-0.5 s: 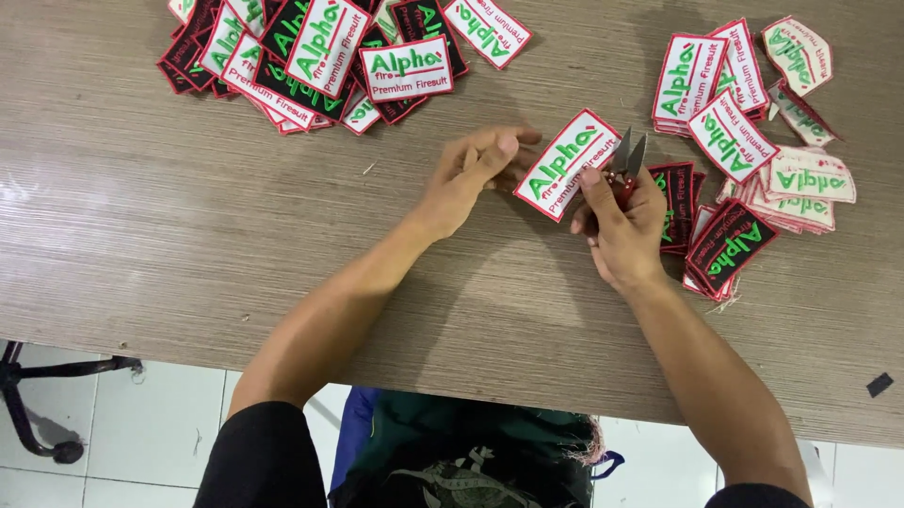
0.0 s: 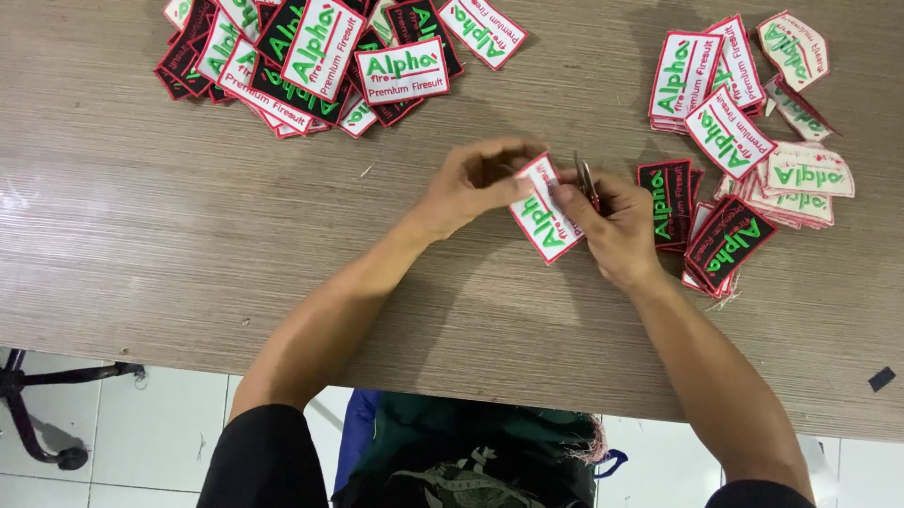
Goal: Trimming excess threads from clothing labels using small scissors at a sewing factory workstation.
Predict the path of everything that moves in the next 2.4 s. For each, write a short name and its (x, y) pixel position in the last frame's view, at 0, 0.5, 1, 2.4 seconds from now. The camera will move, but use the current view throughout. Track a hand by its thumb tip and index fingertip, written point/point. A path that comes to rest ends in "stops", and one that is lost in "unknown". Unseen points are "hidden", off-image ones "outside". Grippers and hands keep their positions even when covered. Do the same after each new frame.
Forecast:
white Alpha label with red border: (548, 209) (536, 213) (533, 221) (541, 220)
left hand: (534, 189)/(540, 145) (537, 203)/(551, 173) (537, 188)/(540, 181) (543, 177)/(548, 170)
right hand: (555, 185)/(560, 176) (561, 184)/(575, 176) (565, 178)/(565, 180) (565, 177)/(553, 194)

